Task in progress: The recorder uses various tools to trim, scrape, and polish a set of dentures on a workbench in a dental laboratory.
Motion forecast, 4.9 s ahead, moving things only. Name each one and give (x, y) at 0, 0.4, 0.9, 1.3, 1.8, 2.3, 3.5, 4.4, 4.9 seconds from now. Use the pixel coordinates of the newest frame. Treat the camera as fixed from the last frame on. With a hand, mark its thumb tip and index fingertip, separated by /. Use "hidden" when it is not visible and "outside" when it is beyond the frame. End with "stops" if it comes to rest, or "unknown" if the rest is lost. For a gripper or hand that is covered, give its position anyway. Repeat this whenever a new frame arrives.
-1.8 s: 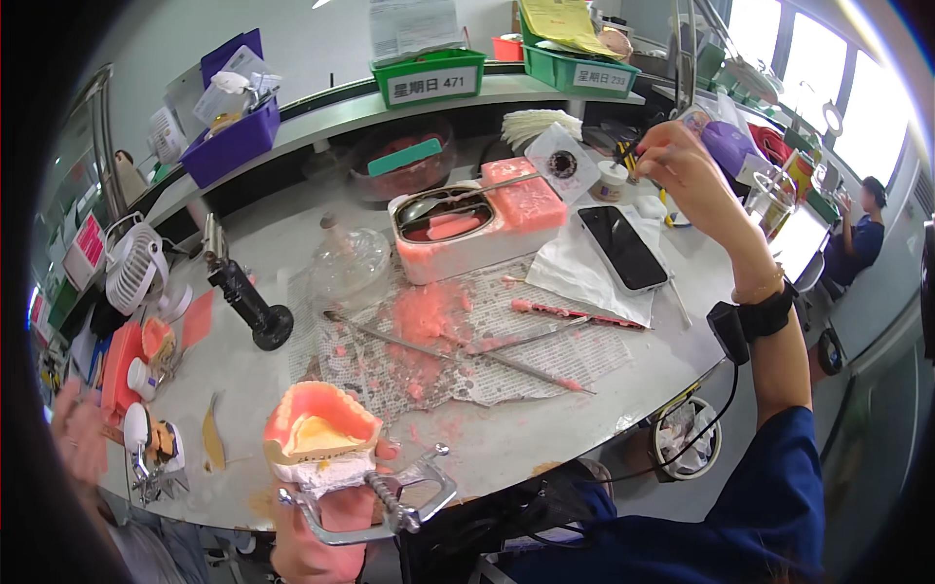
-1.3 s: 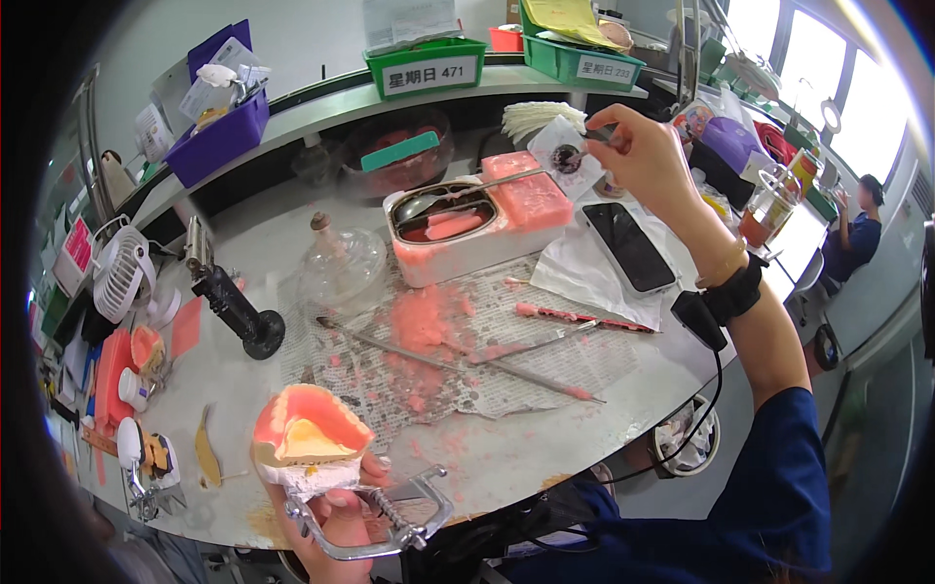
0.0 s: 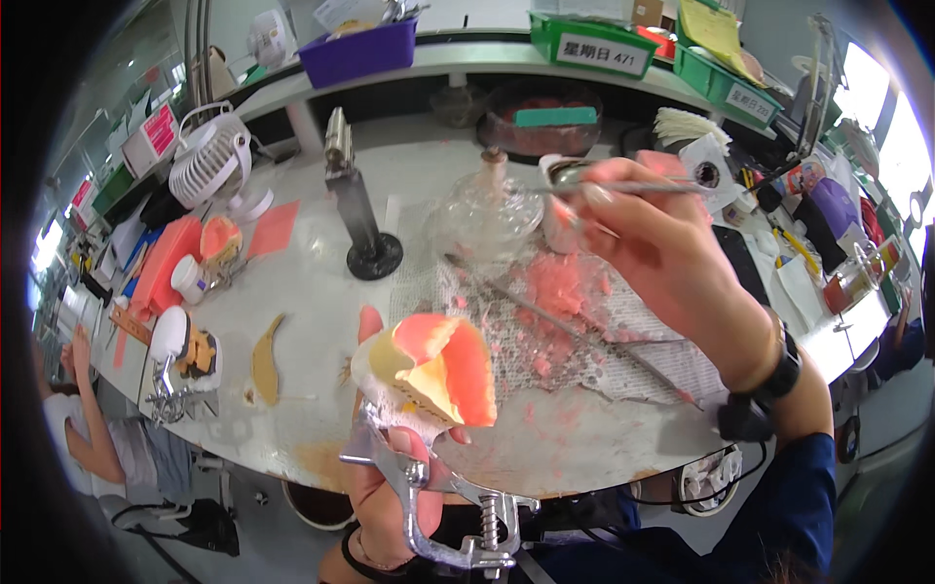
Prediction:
wax denture model on metal articulator: (427, 409) (437, 422) (433, 422) (433, 423) (437, 426) (427, 421) (441, 437) (427, 432) (436, 437)
metal wax carving tool: (614, 188) (642, 416) (636, 427) (637, 430) (666, 183) (598, 145) (623, 504) (605, 153) (634, 450)
left hand: (405, 431)/(370, 339) (414, 454)/(384, 330) (427, 457)/(392, 331) (413, 464)/(376, 335) (397, 435)/(403, 345) (351, 421)/(411, 320) (383, 430)/(424, 331) (369, 433)/(406, 323) (365, 438)/(395, 360)
right hand: (609, 183)/(589, 183) (591, 441)/(617, 411) (578, 453)/(601, 423) (578, 458)/(601, 429) (623, 193)/(636, 187) (546, 153)/(553, 147) (559, 502)/(588, 494) (553, 150)/(565, 152) (599, 469)/(642, 427)

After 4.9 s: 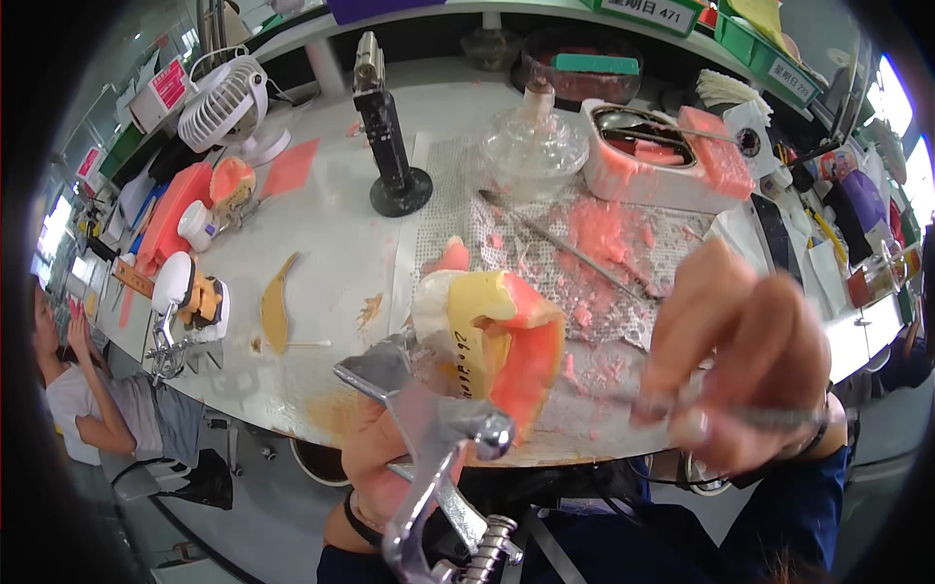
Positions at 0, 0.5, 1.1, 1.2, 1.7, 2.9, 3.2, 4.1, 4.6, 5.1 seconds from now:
wax denture model on metal articulator: (467, 391) (473, 390) (466, 391) (468, 391) (461, 390) (466, 375) (469, 376) (82, 260) (298, 109) (310, 129)
metal wax carving tool: (709, 412) (669, 470) (785, 310) (732, 179) (669, 98) (677, 471) (676, 470) (414, 113) (696, 39) (778, 104)
black butane torch: (384, 131) (384, 131) (384, 131) (384, 131) (384, 131) (384, 131) (384, 131) (381, 129) (644, 61) (627, 57)
left hand: (388, 391)/(421, 302) (403, 398)/(443, 303) (383, 386)/(422, 278) (379, 388)/(421, 269) (388, 384)/(435, 260) (390, 373)/(434, 264) (418, 394)/(454, 264) (62, 315)/(143, 131) (294, 115)/(290, 44) (312, 154)/(304, 52)
right hand: (670, 433)/(717, 385) (609, 474)/(667, 458) (699, 265)/(725, 256) (683, 167)/(701, 167) (611, 77)/(625, 87) (596, 495)/(645, 468) (599, 492)/(644, 469) (350, 111)/(394, 84) outside/(603, 54) outside/(614, 61)

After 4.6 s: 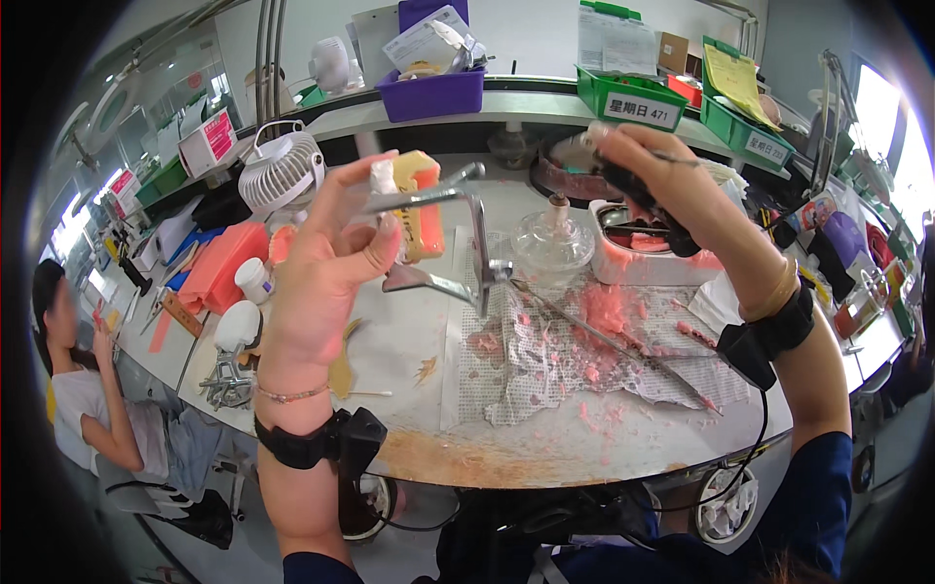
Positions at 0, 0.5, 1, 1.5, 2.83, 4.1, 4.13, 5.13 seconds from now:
wax denture model on metal articulator: (424, 226) (429, 240) (424, 244) (394, 217) (519, 424) stops
metal wax carving tool: (669, 158) (708, 215) (688, 213) hidden (713, 394) (733, 508) stops
black butane torch: (631, 182) (615, 206) (614, 213) (560, 188) (454, 256) stops
curved sandpaper piece, black with tan back: (342, 368) (342, 368) (342, 368) (342, 368) (338, 347) (651, 461) (652, 464) (672, 482)
left hand: (404, 222)/(390, 160) (412, 251)/(401, 170) (413, 248)/(400, 178) (372, 221)/(383, 169) (332, 391)/(320, 364) (629, 525)/(591, 472) (631, 527)/(587, 481) (606, 531)/(585, 534)
right hand: (600, 133)/(604, 174) (619, 149)/(609, 196) (600, 175)/(603, 208) (600, 117)/(527, 142) (729, 429)/(718, 323) (666, 529)/(721, 498) (663, 533)/(718, 501) (668, 530)/(714, 506)

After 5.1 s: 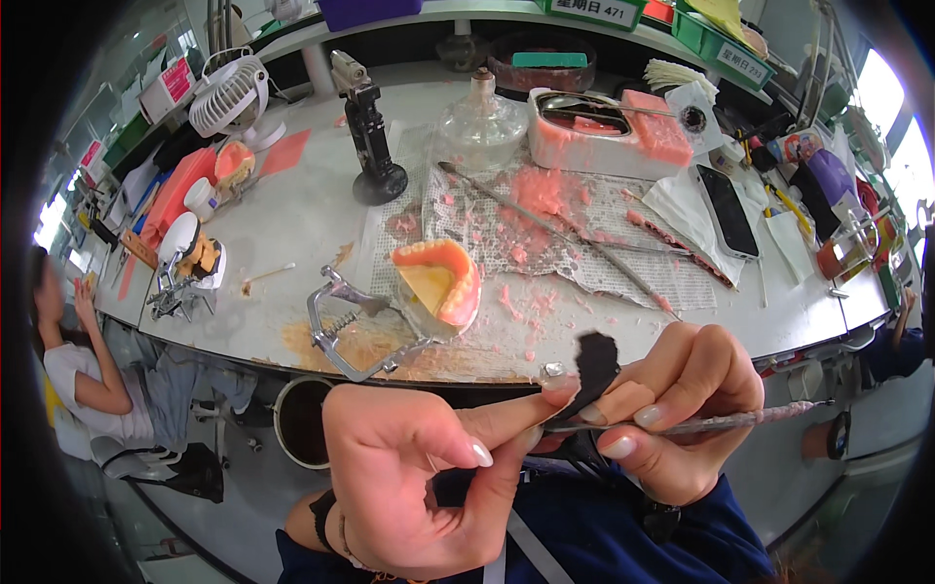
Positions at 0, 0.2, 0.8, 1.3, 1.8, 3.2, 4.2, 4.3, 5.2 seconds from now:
metal wax carving tool: (687, 425) (683, 426) (682, 424) (707, 414) (685, 420) (682, 382) (679, 424) (679, 423) (687, 412)
curved sandpaper piece, black with tan back: (590, 374) (567, 365) (582, 377) (557, 382) (570, 424) (559, 445) (557, 443) (558, 441) (510, 443)
left hand: (509, 438)/(459, 430) (534, 444)/(450, 412) (524, 447)/(430, 418) (529, 419)/(518, 380) (536, 433)/(521, 434) (508, 451)/(529, 447) (501, 439)/(526, 431) (500, 437)/(525, 429) (514, 428)/(508, 423)
right hand: (590, 446)/(655, 420) (594, 443)/(654, 421) (606, 462)/(668, 421) (686, 447)/(686, 382) (650, 476)/(667, 411) (615, 428)/(654, 385) (596, 450)/(646, 433) (597, 448)/(646, 432) (622, 441)/(666, 403)

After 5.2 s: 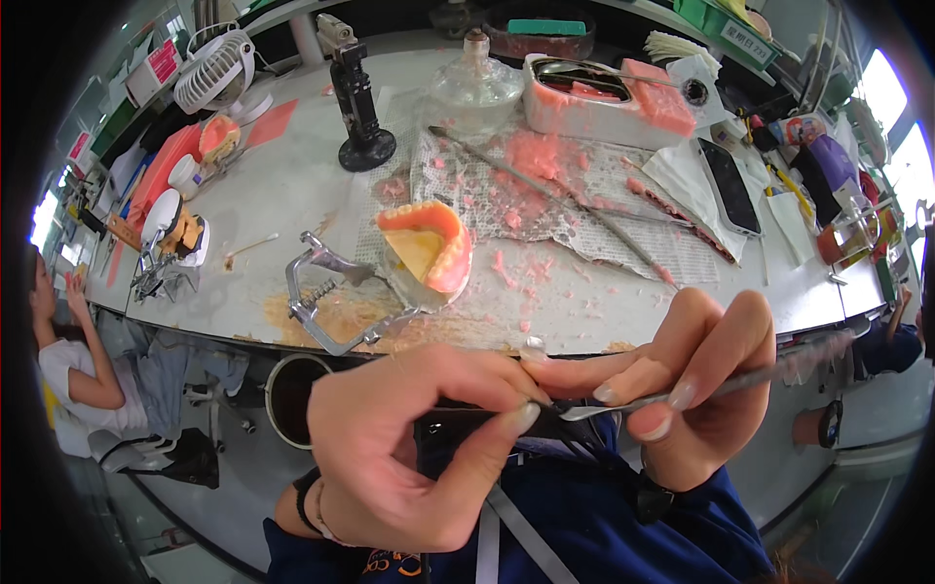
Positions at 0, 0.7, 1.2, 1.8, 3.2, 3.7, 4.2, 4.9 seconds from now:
wax denture model on metal articulator: (400, 264) (400, 264) (400, 264) (400, 264) (400, 264) (390, 260) (500, 242) (620, 224)
metal wax carving tool: (701, 391) (678, 339) (688, 348) (698, 367) (728, 69) outside (654, 30) (729, 328)
curved sandpaper piece, black with tan back: (504, 423) (512, 398) (519, 398) (531, 403) (265, 147) stops
left hand: (509, 407)/(502, 401) (491, 384)/(445, 405) (508, 420)/(464, 415) (513, 427)/(482, 422) (215, 220)/(219, 185) (428, 334)/(351, 259) (341, 215)/(479, 173) (445, 306)/(544, 242)
right hand: (630, 423)/(677, 381) (653, 361)/(671, 324) (628, 376)/(681, 344) (639, 395)/(692, 343) (671, 89)/(659, 96) (505, 1)/(504, 6) (600, 29)/(593, 37) (650, 338)/(691, 311)

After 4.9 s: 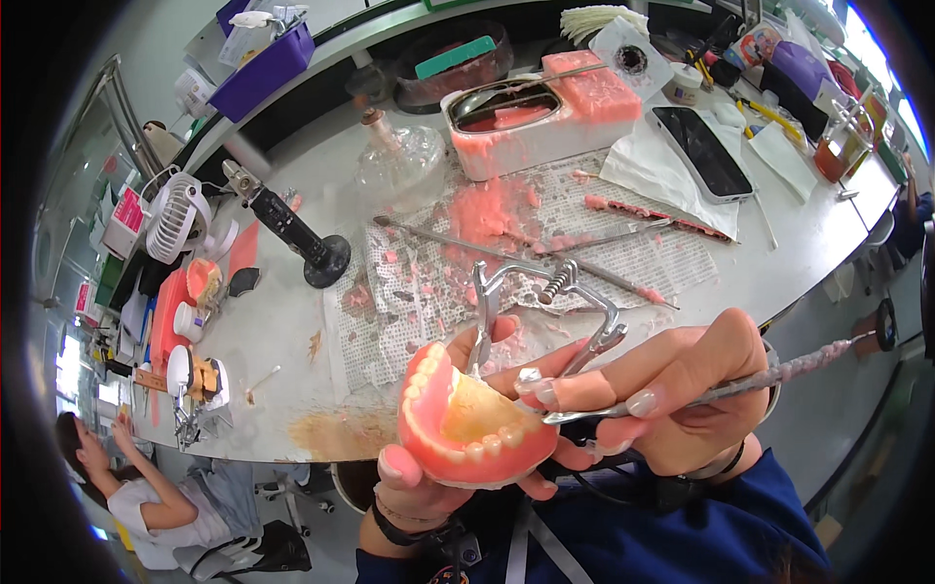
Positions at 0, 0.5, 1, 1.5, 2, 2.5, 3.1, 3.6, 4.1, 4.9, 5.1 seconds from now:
metal wax carving tool: (701, 394) (698, 381) (703, 414) (707, 356) (716, 387) (708, 387) (706, 440) (718, 369) (716, 391) (721, 356) (719, 378)
left hand: (375, 473)/(503, 319) (307, 444)/(499, 322) (327, 443)/(505, 317) (311, 437)/(499, 326) (391, 467)/(512, 320) (318, 416)/(503, 320) (364, 438)/(502, 322) (390, 443)/(488, 308) (445, 482)/(495, 310) (464, 474)/(478, 309) (450, 467)/(495, 313)
right hand: (607, 428)/(649, 390) (607, 406)/(657, 376) (573, 438)/(614, 424) (622, 400)/(685, 349) (605, 440)/(685, 376) (626, 424)/(677, 378) (593, 454)/(656, 414) (617, 385)/(685, 347) (605, 447)/(675, 379) (675, 377)/(699, 342) (691, 413)/(705, 343)

